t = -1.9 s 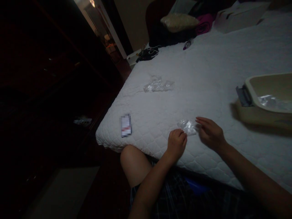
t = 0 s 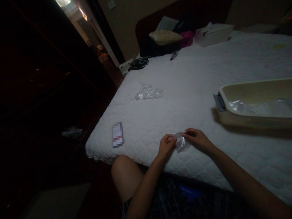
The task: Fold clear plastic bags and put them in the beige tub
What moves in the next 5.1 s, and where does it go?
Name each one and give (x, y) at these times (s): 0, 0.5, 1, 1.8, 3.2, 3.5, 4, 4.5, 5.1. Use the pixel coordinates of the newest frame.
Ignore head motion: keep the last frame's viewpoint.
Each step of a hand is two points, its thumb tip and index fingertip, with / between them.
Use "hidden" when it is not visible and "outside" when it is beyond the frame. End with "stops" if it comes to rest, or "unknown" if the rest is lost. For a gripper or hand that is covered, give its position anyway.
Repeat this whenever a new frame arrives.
small folded clear plastic bag: (181, 141) (240, 112) (249, 97) (237, 102) hidden hidden hidden (240, 106) (240, 106)
clear plastic bag: (156, 93) (156, 93) (156, 93) (156, 93) (156, 93) (155, 93) (162, 103) (173, 129) (169, 129)
left hand: (177, 138)/(174, 138) (178, 138)/(176, 140) (179, 137)/(177, 141) (178, 138)/(177, 142) (156, 124)/(156, 120) (156, 124)/(157, 120) (156, 124)/(157, 121) (162, 125)/(161, 123) (166, 130)/(165, 131)
right hand: (182, 135)/(183, 136) (245, 110)/(244, 112) (245, 97)/(247, 96) (232, 106)/(231, 104) (162, 106)/(159, 104) (162, 99)/(158, 94) (160, 108)/(161, 111) (174, 121)/(175, 129) (177, 125)/(172, 122)

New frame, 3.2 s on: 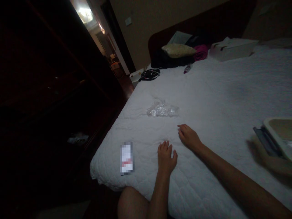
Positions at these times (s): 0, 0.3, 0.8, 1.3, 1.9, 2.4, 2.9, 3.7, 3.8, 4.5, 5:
clear plastic bag: (171, 111) (170, 110) (179, 124) (199, 166) (193, 167) (194, 169) (197, 172) (196, 176) (195, 178) (211, 195) (203, 173)
left hand: (173, 150)/(173, 145) (173, 150)/(173, 145) (173, 150)/(173, 146) (183, 158)/(180, 152) (190, 167)/(187, 166) (181, 159)/(185, 163) (173, 162)/(182, 155) (173, 159)/(176, 155) (173, 159)/(177, 157) (183, 162)/(186, 161) (180, 168)/(175, 158)
right hand: (180, 129)/(176, 126) (178, 118)/(173, 112) (177, 130)/(178, 133) (200, 156)/(200, 165) (206, 164)/(196, 156) (203, 161)/(197, 153) (208, 152)/(204, 148) (214, 153)/(202, 153) (212, 153)/(200, 153) (212, 171)/(203, 170) (205, 156)/(201, 146)

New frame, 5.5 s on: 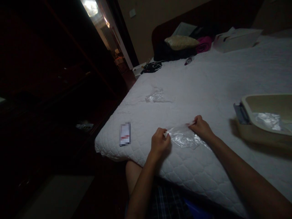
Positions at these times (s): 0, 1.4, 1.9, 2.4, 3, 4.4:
clear plastic bag: (185, 137) (184, 137) (182, 135) (184, 137) (184, 139) (183, 143)
right hand: (187, 125)/(193, 122) (188, 124)/(189, 120) (185, 119)/(184, 117) (193, 117)/(192, 117) (179, 148)/(176, 147) (196, 165)/(189, 154)

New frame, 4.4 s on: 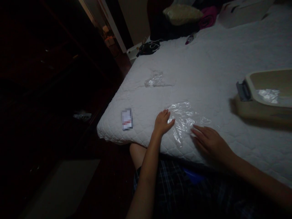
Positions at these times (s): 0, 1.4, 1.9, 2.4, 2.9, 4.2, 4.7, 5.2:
left hand: (174, 120)/(171, 113) (174, 120)/(171, 113) (175, 121)/(171, 114) (175, 121)/(172, 114) (175, 122)/(171, 114) (169, 129)/(167, 120) (162, 125)/(163, 117) (156, 121)/(157, 117)
right hand: (197, 140)/(190, 132) (211, 143)/(203, 140) (219, 131)/(215, 136) (220, 158)/(211, 143) (225, 126)/(219, 127) (193, 96)/(193, 97) (170, 112)/(168, 111) (165, 137)/(163, 137)

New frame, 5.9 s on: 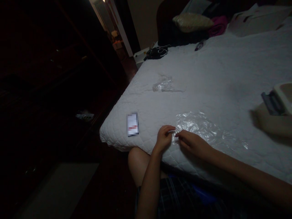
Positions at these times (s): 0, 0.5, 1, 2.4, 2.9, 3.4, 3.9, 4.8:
left hand: (169, 134)/(176, 130) (168, 134)/(176, 131) (172, 134)/(178, 129) (182, 136)/(183, 133) (182, 137)/(184, 134) (186, 141)/(188, 138) (187, 142)/(189, 138) (188, 142)/(192, 136)
right hand: (182, 139)/(176, 138) (178, 146)/(175, 147) (181, 136)/(177, 136) (193, 127)/(190, 126) (200, 139)/(195, 137) (197, 163)/(194, 163) (201, 151)/(196, 151) (204, 129)/(200, 129)

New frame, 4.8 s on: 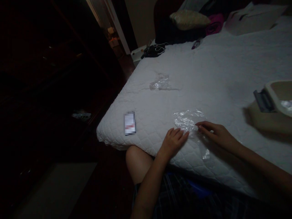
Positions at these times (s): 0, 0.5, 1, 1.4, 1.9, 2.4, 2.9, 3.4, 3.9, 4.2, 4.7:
clear plastic bag: (193, 125) (192, 126) (191, 125) (191, 125) (198, 129) (199, 131) (200, 131) (195, 127) stops
left hand: (184, 140)/(188, 133) (184, 140)/(187, 137) (183, 139)/(186, 135) (186, 142)/(189, 139) (192, 148)/(194, 144) (192, 148)/(193, 145) (192, 148)/(193, 146) (192, 148)/(194, 145) stops
right hand: (199, 127)/(195, 127) (199, 129)/(196, 127) (200, 131)/(196, 130) (201, 132)/(197, 130) (209, 164)/(201, 161) (211, 165)/(205, 161) (213, 166)/(203, 164) (209, 140)/(205, 139) (201, 129)/(199, 124) (198, 129)/(198, 126) (197, 127)/(196, 128)

